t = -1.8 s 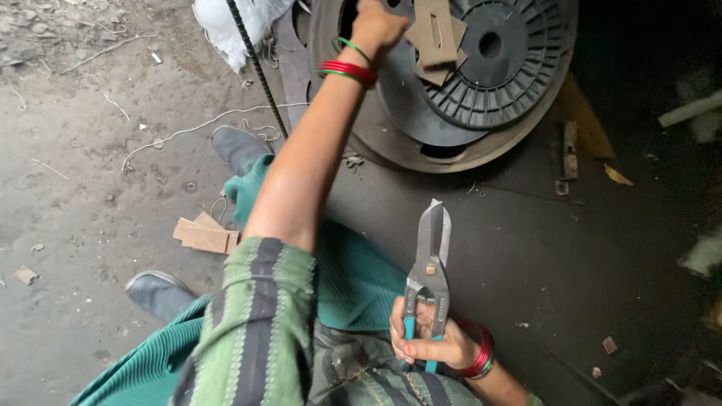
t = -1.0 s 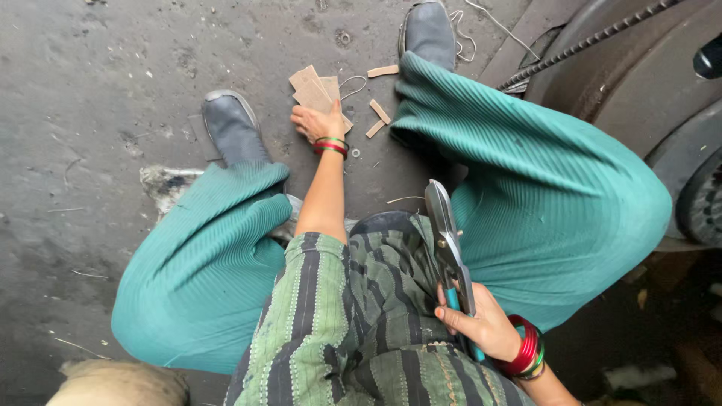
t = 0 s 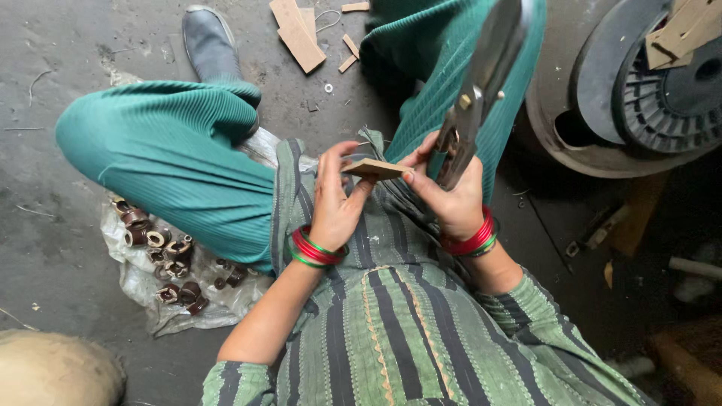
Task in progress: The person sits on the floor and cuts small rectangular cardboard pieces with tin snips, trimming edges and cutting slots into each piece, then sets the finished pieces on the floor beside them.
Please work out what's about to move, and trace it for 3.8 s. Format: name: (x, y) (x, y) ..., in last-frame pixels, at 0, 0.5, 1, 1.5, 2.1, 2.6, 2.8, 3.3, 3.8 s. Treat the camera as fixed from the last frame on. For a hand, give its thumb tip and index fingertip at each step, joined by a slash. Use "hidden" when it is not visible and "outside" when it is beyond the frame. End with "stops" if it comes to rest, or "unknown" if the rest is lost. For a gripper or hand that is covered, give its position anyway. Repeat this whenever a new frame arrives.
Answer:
tin snips with teal handles: (472, 104) (431, 294) (476, 243) (464, 192) (446, 178) (402, 155) (394, 171) (382, 189) (389, 194)
rectangular brown cardboard piece: (376, 169) (366, 213) (362, 200) (368, 214) (329, 195) (339, 175) (352, 190) (328, 175) (346, 184)
left hand: (366, 181)/(352, 150) (360, 217)/(341, 175) (360, 194)/(356, 156) (359, 288)/(350, 169) (332, 196)/(328, 178) (342, 174)/(333, 158) (357, 199)/(348, 175) (335, 193)/(320, 162) (359, 194)/(340, 176)
right hand: (409, 177)/(422, 149) (392, 237)/(404, 237) (401, 244)/(410, 232) (396, 238)/(410, 210) (399, 232)/(407, 206) (370, 199)/(391, 179) (369, 212)/(390, 179) (403, 206)/(410, 164) (397, 188)/(410, 195)

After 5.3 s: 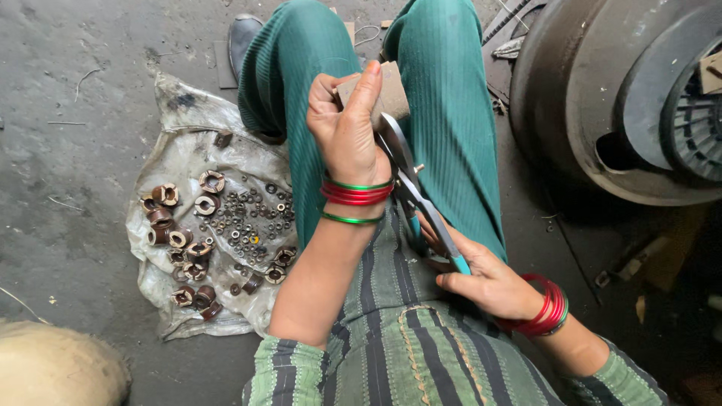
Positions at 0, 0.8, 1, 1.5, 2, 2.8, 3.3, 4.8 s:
tin snips with teal handles: (411, 189) (426, 213) (420, 203) (425, 184) (425, 216) (436, 250) (433, 283) (384, 145)
rectangular brown cardboard piece: (376, 94) (402, 128) (393, 118) (394, 105) (388, 148) (348, 266) (338, 348) (331, 91)
left hand: (370, 73)/(356, 88) (403, 111)/(386, 120) (395, 101)/(380, 109) (397, 100)/(391, 102) (385, 136)/(380, 146) (279, 270)/(335, 251) (332, 359)/(318, 348) (412, 128)/(415, 134)
right hand: (443, 282)/(425, 214) (435, 304)/(412, 224) (434, 287)/(407, 223) (444, 275)/(416, 214) (438, 316)/(426, 220) (462, 255)/(502, 211) (463, 236)/(504, 209) (404, 220)/(421, 145)

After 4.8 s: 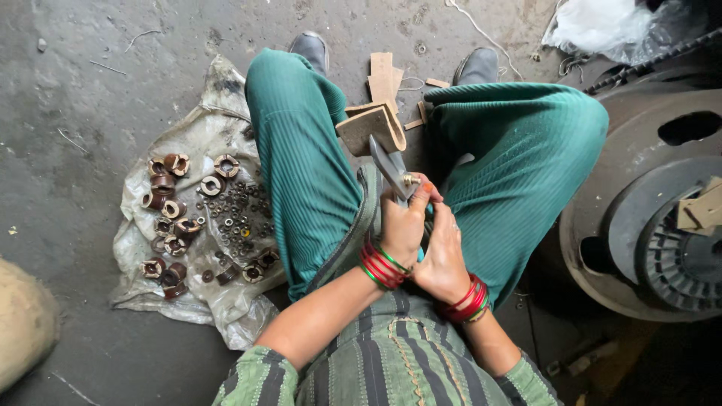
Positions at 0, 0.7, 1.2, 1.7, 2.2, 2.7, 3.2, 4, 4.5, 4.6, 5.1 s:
tin snips with teal handles: (400, 186) (387, 159) (378, 152) (370, 150) (375, 147) (386, 196) (408, 203) (401, 239) (415, 187) (410, 201) (407, 216)
rectangular brown cardboard piece: (370, 127) (360, 101) (353, 94) (346, 92) (351, 83) (344, 90) (354, 106) (372, 148) (398, 129) (394, 144) (390, 162)
left hand: (429, 180)/(430, 185) (413, 149)/(413, 159) (405, 139)/(404, 157) (398, 131)/(399, 153) (402, 135)/(399, 144) (331, 71)/(341, 79) (334, 78)/(343, 106) (361, 143)/(346, 157) (372, 96)/(370, 132) (362, 110)/(362, 152) (357, 138)/(365, 175)
right hand: (399, 256)/(433, 196) (399, 221)/(416, 201) (396, 220)/(409, 201) (389, 214)/(401, 194) (390, 216)/(401, 196) (427, 295)/(400, 218) (460, 306)/(417, 236) (436, 336)/(421, 312) (433, 280)/(430, 269) (421, 292)/(421, 287) (387, 288)/(386, 247)

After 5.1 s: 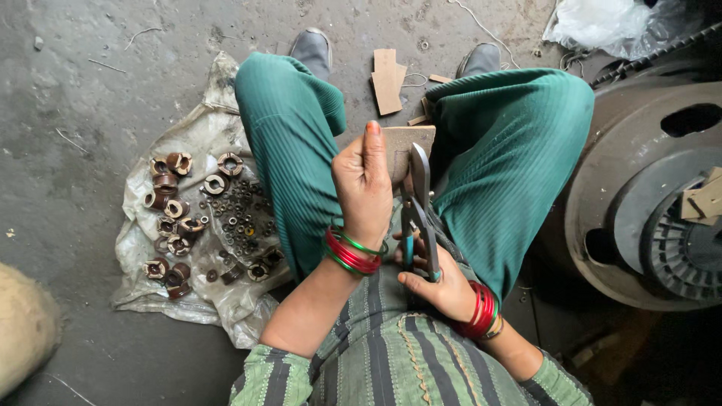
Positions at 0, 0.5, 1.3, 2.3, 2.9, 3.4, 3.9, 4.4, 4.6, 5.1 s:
tin snips with teal handles: (417, 209) (422, 205) (417, 189) (418, 167) (428, 196) (457, 211) (440, 242) (439, 235) (437, 228) (539, 158)
rectangular brown cardboard piece: (404, 153) (416, 138) (410, 117) (410, 90) (417, 139) (407, 174) (415, 180) (412, 178) (409, 169) (424, 227)
left hand: (372, 130)/(378, 168) (392, 109)/(387, 135) (387, 81)/(394, 117) (393, 50)/(391, 82) (407, 103)/(401, 132) (440, 114)/(418, 141) (427, 131)/(400, 164) (429, 121)/(406, 147) (420, 115)/(398, 142) (469, 176)/(438, 187)
right hand: (399, 280)/(397, 240) (440, 306)/(405, 240) (402, 268)/(396, 237) (408, 253)/(393, 218) (437, 277)/(413, 235) (499, 309)/(456, 254) (460, 306)/(438, 299) (437, 299)/(444, 296) (444, 303)/(440, 298) (457, 259)/(462, 239)

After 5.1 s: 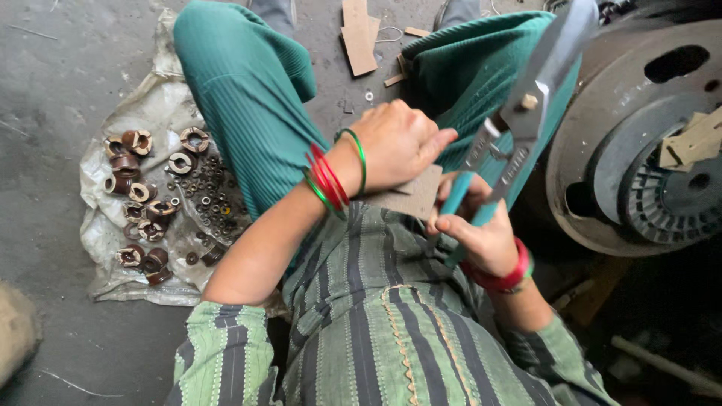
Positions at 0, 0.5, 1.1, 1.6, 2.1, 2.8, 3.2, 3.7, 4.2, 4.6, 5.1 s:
tin snips with teal handles: (525, 109) (508, 111) (385, 202) (396, 205) (393, 216) (384, 196) (374, 191) (374, 212) (381, 202) (367, 197) (366, 196)
rectangular brown cardboard piece: (406, 192) (367, 159) (288, 111) (309, 149) (329, 131) (332, 93) (333, 97) (334, 124) (342, 120) (329, 91) (332, 98)
left hand: (451, 134)/(419, 148) (393, 185)/(390, 124) (334, 138)/(328, 90) (366, 178)/(353, 121) (376, 196)/(384, 146) (369, 171)/(384, 123) (293, 78)/(379, 89) (337, 97)/(373, 125) (348, 96)/(378, 122) (333, 62)/(368, 94) (325, 70)/(371, 94)
right hand: (441, 222)/(446, 201) (409, 202)/(419, 187) (438, 281)/(400, 232) (450, 261)/(404, 233) (432, 284)/(383, 247) (385, 262)/(385, 257) (379, 262)/(379, 261) (406, 266)/(376, 250) (405, 272)/(372, 241) (366, 268)/(368, 259) (377, 264)/(363, 245)

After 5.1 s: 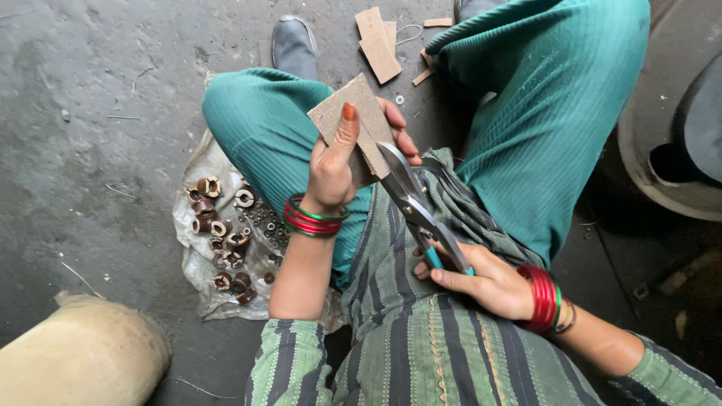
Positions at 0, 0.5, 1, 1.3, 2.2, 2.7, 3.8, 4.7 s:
tin snips with teal handles: (414, 209) (426, 219) (404, 213) (400, 196) (422, 218) (429, 212) (467, 192) (461, 190)
rectangular brown cardboard piece: (358, 130) (375, 165) (356, 157) (348, 138) (381, 174) (389, 157) (384, 132) (418, 136)
left hand: (344, 107)/(396, 114) (359, 147)/(383, 103) (334, 138)/(374, 110) (318, 131)/(369, 80) (329, 132)/(402, 153) (341, 109)/(420, 137) (355, 70)/(388, 90) (391, 109)/(389, 129)
right hand: (436, 278)/(419, 259) (453, 282)/(425, 250) (448, 302)/(421, 273) (442, 281)/(423, 254) (461, 306)/(423, 267) (435, 290)/(430, 269) (501, 267)/(477, 236) (496, 252)/(473, 226)

